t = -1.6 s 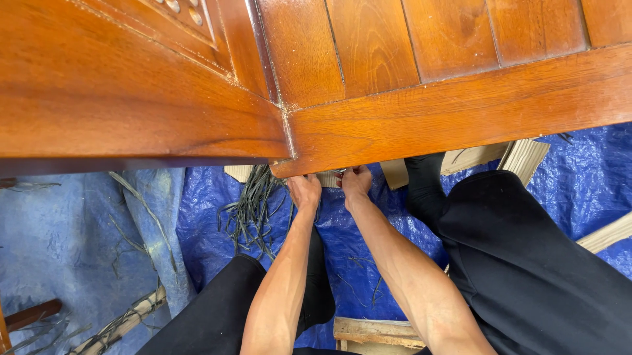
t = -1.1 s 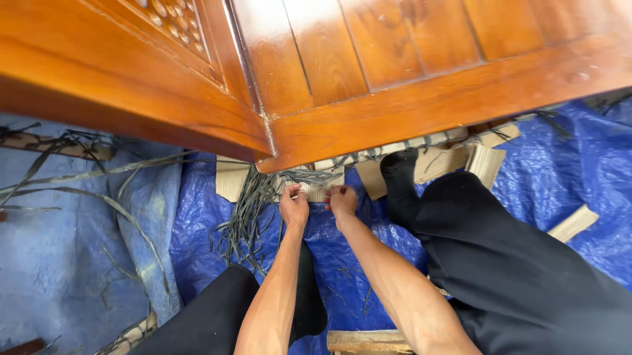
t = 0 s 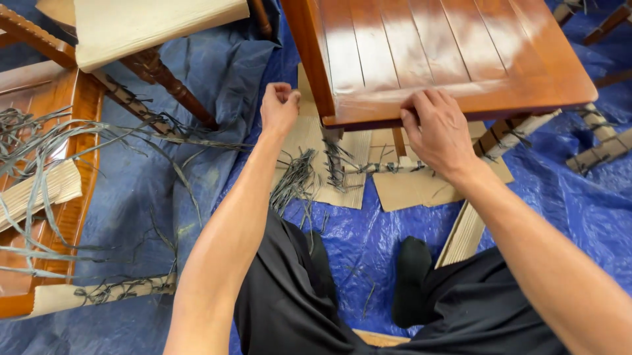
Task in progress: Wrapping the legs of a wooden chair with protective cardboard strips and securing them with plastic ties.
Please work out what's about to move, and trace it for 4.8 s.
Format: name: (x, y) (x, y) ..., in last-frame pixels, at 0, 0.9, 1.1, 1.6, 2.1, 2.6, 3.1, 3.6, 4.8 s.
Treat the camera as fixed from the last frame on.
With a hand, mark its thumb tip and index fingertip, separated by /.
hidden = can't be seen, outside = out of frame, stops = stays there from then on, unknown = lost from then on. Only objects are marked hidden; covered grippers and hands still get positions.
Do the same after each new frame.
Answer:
large corrugated cardboard sheet: (158, 22) (148, 22) (155, 21) (178, 14) (172, 103) (323, 142) (387, 182) (516, 233) (497, 42)
left hand: (296, 94)/(287, 90) (216, 4)/(225, 20) outside/(226, 6) outside (204, 36)/outside (302, 173)/(302, 149) (316, 189)/(336, 159) (458, 353)/(536, 283) unknown
right hand: (402, 115)/(406, 112) (364, 71)/(373, 76) (356, 70)/(364, 75) (361, 70)/(371, 76) (351, 110)/(351, 107) (385, 142)/(391, 87) (420, 156)/(410, 139) (531, 167)/(455, 164) (582, 91)/(576, 93)

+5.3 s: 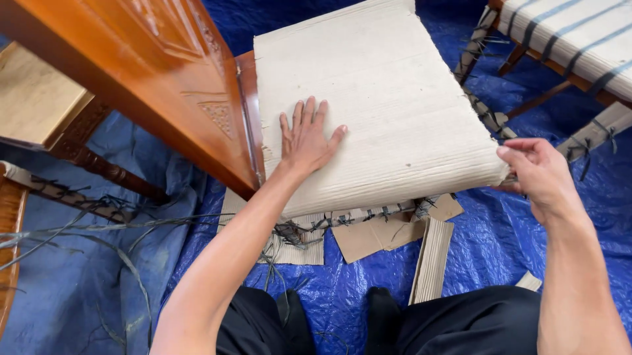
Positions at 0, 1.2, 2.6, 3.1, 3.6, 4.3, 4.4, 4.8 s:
large corrugated cardboard sheet: (370, 108) (373, 114) (378, 127) (358, 145) (357, 149) (346, 148) (342, 146) (335, 141)
glossy wooden chair with slatted seat: (178, 89) (178, 89) (222, 175) (204, 165) (209, 170) (212, 165) stops
left hand: (345, 131)/(321, 103) (329, 168)/(309, 140) (192, 138)/(144, 129) (162, 128)/(107, 116) (184, 150)/(129, 136) (201, 176)/(169, 156) (198, 183)/(169, 161) (185, 215)/(175, 200)
right hand: (499, 151)/(506, 144) (510, 144)/(520, 141) (484, 154)/(490, 150) (454, 179)/(462, 174) (460, 172)/(483, 157) (404, 183)/(415, 165) (388, 184)/(395, 171) (403, 182)/(400, 174)

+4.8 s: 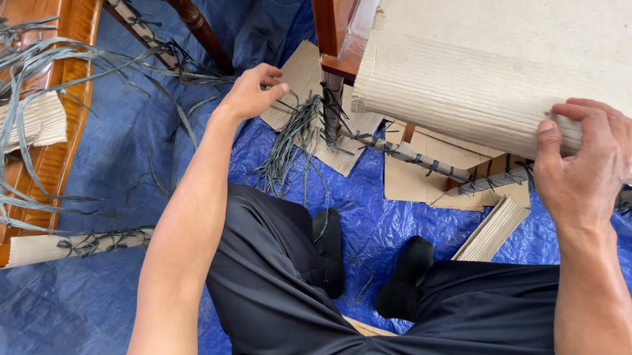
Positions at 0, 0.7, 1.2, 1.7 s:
large corrugated cardboard sheet: (504, 64) (466, 43) (436, 32) (445, 34)
left hand: (285, 88)/(278, 70) (223, 80)/(208, 60) (83, 122)/outside (75, 94)/(17, 56)
right hand: (556, 143)/(559, 132) (479, 121)/(485, 118) (461, 116)/(470, 107) (456, 119)/(465, 103)

